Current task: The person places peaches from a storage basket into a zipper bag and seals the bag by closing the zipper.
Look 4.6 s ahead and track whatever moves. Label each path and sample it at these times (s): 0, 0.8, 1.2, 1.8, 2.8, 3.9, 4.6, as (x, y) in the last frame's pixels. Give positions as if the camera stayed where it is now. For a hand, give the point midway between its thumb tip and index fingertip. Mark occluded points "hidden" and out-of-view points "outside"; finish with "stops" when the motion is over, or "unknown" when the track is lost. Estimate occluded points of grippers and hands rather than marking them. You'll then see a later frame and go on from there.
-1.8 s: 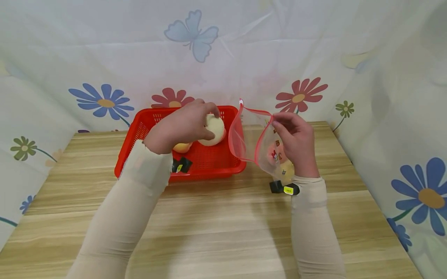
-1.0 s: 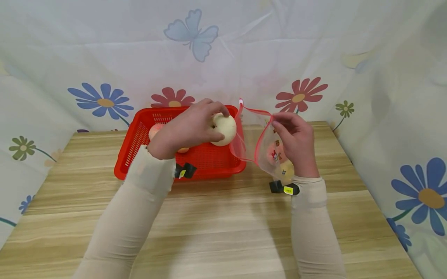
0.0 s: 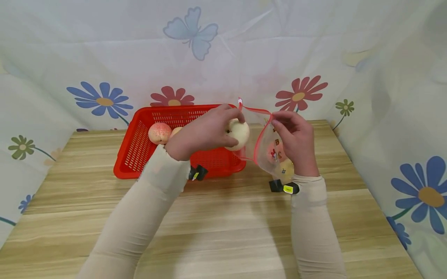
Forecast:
pale cream peach with pink tip: (237, 135) (246, 143) (265, 160) stops
left hand: (235, 135) (241, 133) (238, 133) (224, 125) (199, 119) (181, 117) (171, 126)

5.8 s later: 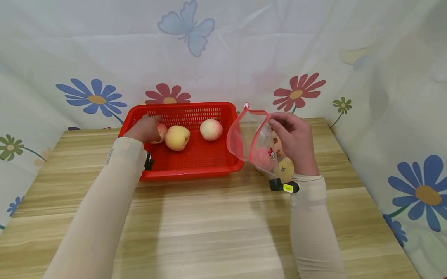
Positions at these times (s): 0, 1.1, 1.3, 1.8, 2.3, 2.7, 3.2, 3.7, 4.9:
pink and cream peach: (158, 133) (155, 133) (155, 132) (156, 128) (160, 124) (167, 123) (173, 123) (179, 123) (193, 125)
left hand: (161, 132) (158, 132) (158, 130) (158, 127) (162, 124) (170, 120) (173, 120) (178, 122) (192, 125)

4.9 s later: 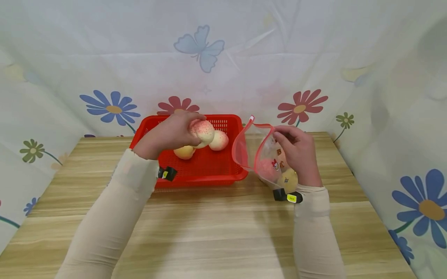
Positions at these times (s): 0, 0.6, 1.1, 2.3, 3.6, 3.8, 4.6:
pink and cream peach: (202, 133) (212, 134) (220, 138) (239, 146) (255, 165) (262, 170) (262, 170)
left hand: (200, 133) (210, 134) (218, 136) (236, 144) (247, 154) (247, 155) (234, 144)

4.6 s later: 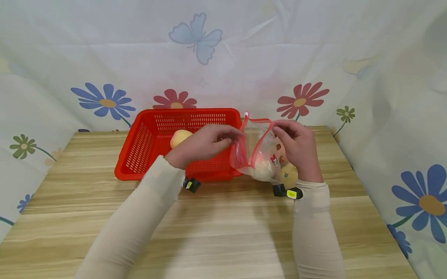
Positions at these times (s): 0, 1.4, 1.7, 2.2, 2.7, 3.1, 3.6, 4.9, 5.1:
left hand: (232, 140) (210, 123) (204, 122) (194, 123) (190, 127) (188, 134) (187, 138) stops

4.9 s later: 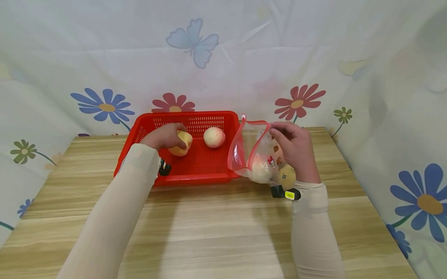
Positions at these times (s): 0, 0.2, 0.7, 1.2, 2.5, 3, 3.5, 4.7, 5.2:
yellow peach: (181, 143) (181, 143) (183, 140) (186, 140) (199, 140) (203, 140) (208, 140) (221, 141) (226, 141)
left hand: (185, 141) (185, 140) (187, 139) (189, 139) (200, 140) (204, 141) (209, 143) (221, 143) (226, 143)

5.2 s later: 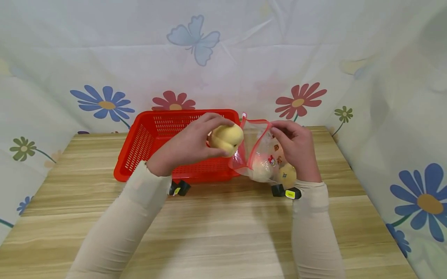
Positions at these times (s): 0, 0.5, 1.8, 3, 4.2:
yellow peach: (227, 139) (231, 141) (241, 146) (248, 144) (258, 143)
left hand: (226, 141) (229, 144) (241, 149) (244, 139) (237, 125)

